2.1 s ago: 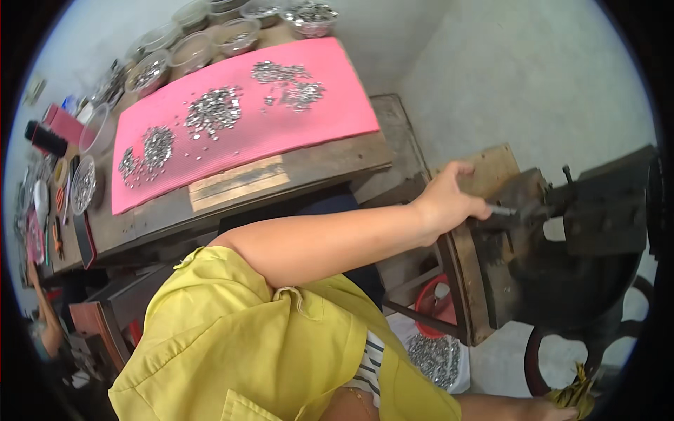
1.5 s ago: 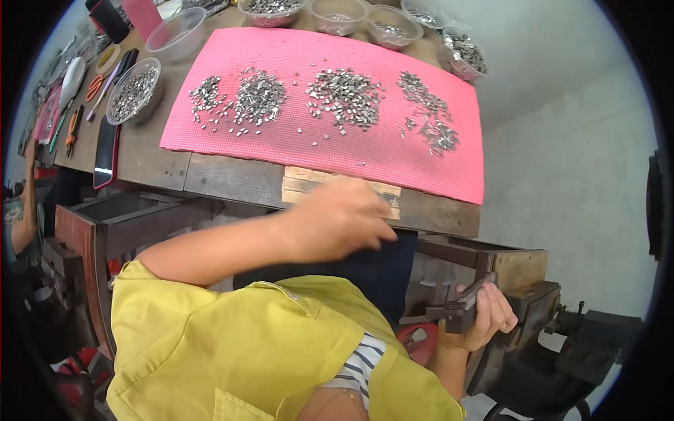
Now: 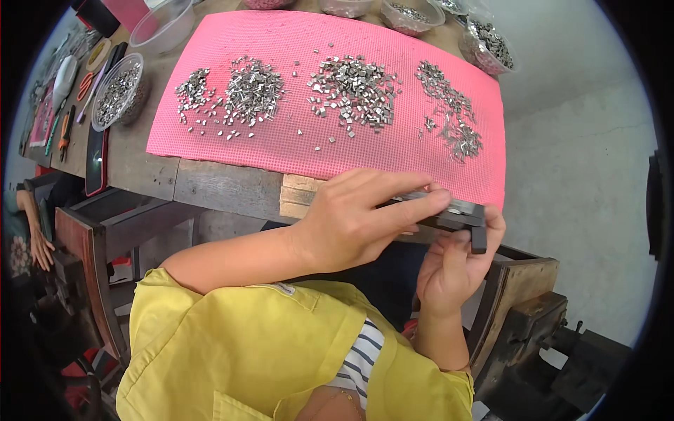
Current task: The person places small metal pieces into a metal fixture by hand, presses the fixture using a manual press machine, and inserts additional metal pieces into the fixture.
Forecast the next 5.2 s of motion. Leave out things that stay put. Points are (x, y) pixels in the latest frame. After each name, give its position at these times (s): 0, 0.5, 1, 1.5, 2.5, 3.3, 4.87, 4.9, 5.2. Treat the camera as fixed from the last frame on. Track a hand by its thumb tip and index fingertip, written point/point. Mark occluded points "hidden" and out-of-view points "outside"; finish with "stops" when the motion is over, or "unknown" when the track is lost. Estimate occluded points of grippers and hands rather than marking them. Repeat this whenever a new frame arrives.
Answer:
long hinged dark metal fixture: (437, 213) (384, 199) (371, 195) (378, 196) (382, 195) (378, 196) (358, 201) stops
small metal piece: hidden hidden hidden hidden hidden hidden (481, 98) (481, 99) (462, 158)
left hand: (404, 231)/(440, 203) (315, 215)/(318, 188) (210, 184)/(178, 152) (355, 197)/(386, 157) (355, 181)/(369, 162) (355, 202)/(366, 169) (398, 74)/(392, 67) (398, 75)/(393, 68) (389, 150)/(397, 141)
right hand: (456, 230)/(478, 207) (451, 219)/(450, 219) (442, 218)/(450, 222) (409, 217)/(417, 194) (413, 207)/(421, 194) (498, 61)/(502, 57) (484, 103)/(479, 94) (484, 104)/(480, 96) (467, 158)/(468, 152)

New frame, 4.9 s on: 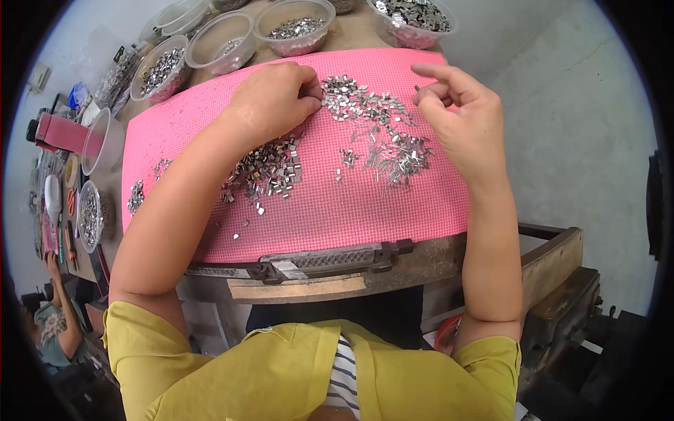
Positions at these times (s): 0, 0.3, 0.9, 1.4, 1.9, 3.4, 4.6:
small metal piece: (417, 88) (401, 186) hidden hidden hidden hidden hidden
left hand: (314, 103)/(309, 96) (315, 204)/(318, 193) (328, 260)/(330, 252) (354, 259)/(356, 250) (312, 176)/(312, 161) (312, 153)/(312, 143) (340, 261)/(341, 255)
right hand: (423, 94)/(416, 84) (408, 183)/(406, 175) (381, 260)/(379, 256) (381, 259)/(379, 247) (383, 202)/(383, 194) (408, 223)/(407, 217) (368, 260)/(365, 249)

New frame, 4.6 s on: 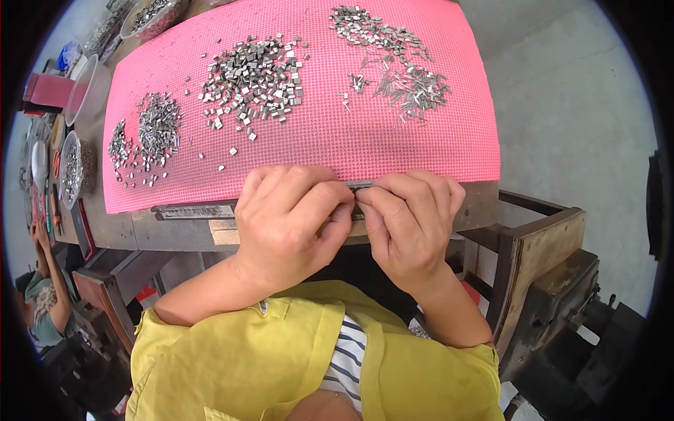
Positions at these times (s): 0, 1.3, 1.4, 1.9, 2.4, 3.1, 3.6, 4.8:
left hand: (339, 204)/(342, 195) (127, 420)/(126, 391) (153, 389)/(136, 358) (159, 185)/(154, 177) (163, 174)/(157, 171) (165, 181)/(159, 174) (156, 184)/(152, 180) (158, 192)/(153, 185)
right hand: (370, 206)/(369, 191) (238, 195)/(214, 181) (210, 194)/(192, 183) (180, 172)/(175, 166) (186, 171)/(183, 167) (188, 170)/(188, 167) (185, 170)/(185, 175) (183, 171)/(173, 165)

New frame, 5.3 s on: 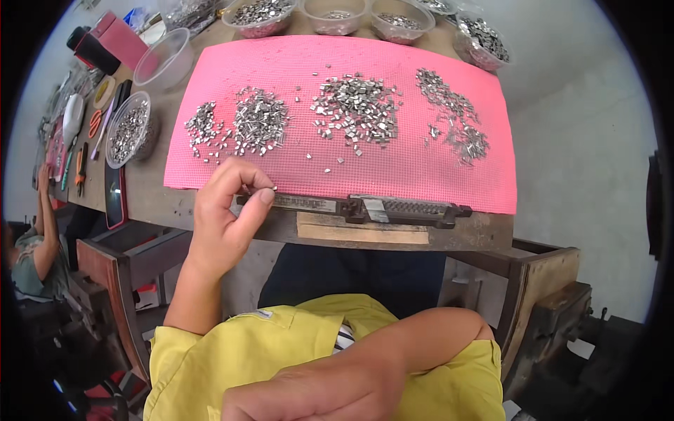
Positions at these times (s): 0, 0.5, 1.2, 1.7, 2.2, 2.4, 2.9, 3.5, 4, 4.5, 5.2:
small metal piece: (275, 188) (361, 215) hidden hidden hidden hidden hidden hidden hidden hidden hidden
left hand: (266, 195)/(261, 189) (346, 217)/(347, 209) (379, 219)/(379, 214) (370, 216)/(381, 208) (316, 176)/(315, 160) (316, 178)/(315, 167) (370, 170)/(378, 164) (301, 156)/(297, 147) (297, 157)/(297, 148) (278, 162)/(277, 149) (241, 163)/(236, 154)
right hand: outside (431, 239)/(434, 231) (402, 218)/(404, 203) (405, 219)/(406, 207) (410, 220)/(411, 211) (411, 217)/(413, 207) (456, 207)/(459, 197) (460, 204)/(462, 194) (455, 204)/(456, 193) (437, 195)/(437, 183) (266, 146)/(257, 141)

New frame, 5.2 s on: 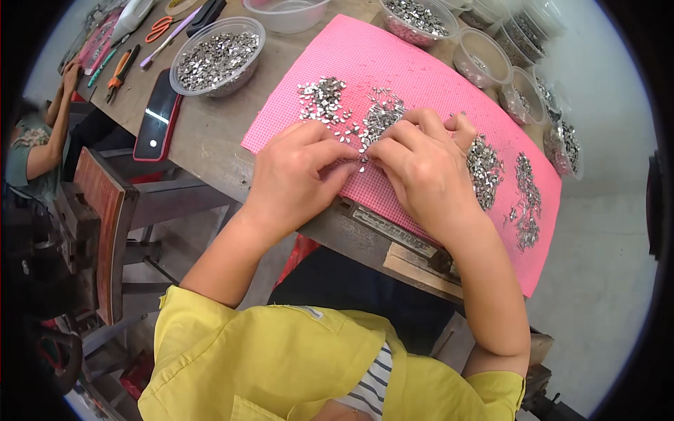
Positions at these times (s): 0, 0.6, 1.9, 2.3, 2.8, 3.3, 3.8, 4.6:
left hand: (347, 163)/(347, 153) (348, 164)/(354, 156) (343, 162)/(346, 154) (334, 156)/(338, 149) (380, 196)/(380, 194) (455, 269)/(468, 268) (447, 267)/(464, 267) (447, 267)/(469, 263)
right hand: (383, 161)/(378, 152) (372, 177)/(379, 177) (416, 204)/(418, 203) (490, 273)/(497, 268) (468, 276)/(476, 274) (473, 277)/(484, 273) (478, 275)/(487, 271) (479, 275)/(488, 271)

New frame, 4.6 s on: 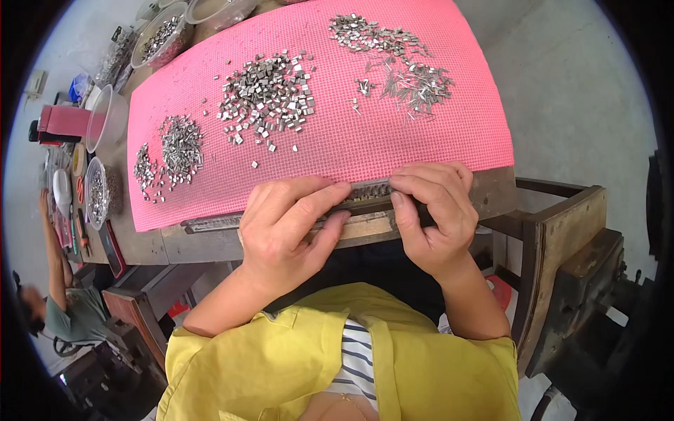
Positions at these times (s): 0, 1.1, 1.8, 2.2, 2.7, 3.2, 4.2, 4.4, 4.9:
long hinged dark metal fixture: (358, 197) (358, 197) (358, 197) (358, 197) (358, 197) (318, 211) (329, 196) (334, 190) (358, 173)
left hand: (334, 211)/(342, 194) (325, 210)/(327, 201) (313, 208)/(320, 181) (313, 210)/(321, 185) (303, 218)/(306, 191) (263, 232)/(262, 222) (269, 223)/(275, 211) (277, 219)/(282, 207) (285, 220)/(280, 200)
right hand: (396, 192)/(395, 183) (366, 206)/(359, 196) (365, 211)/(357, 204) (376, 213)/(370, 204) (396, 203)/(390, 188) (413, 213)/(420, 184) (420, 197)/(428, 167) (423, 195)/(432, 164) (428, 192)/(439, 162)

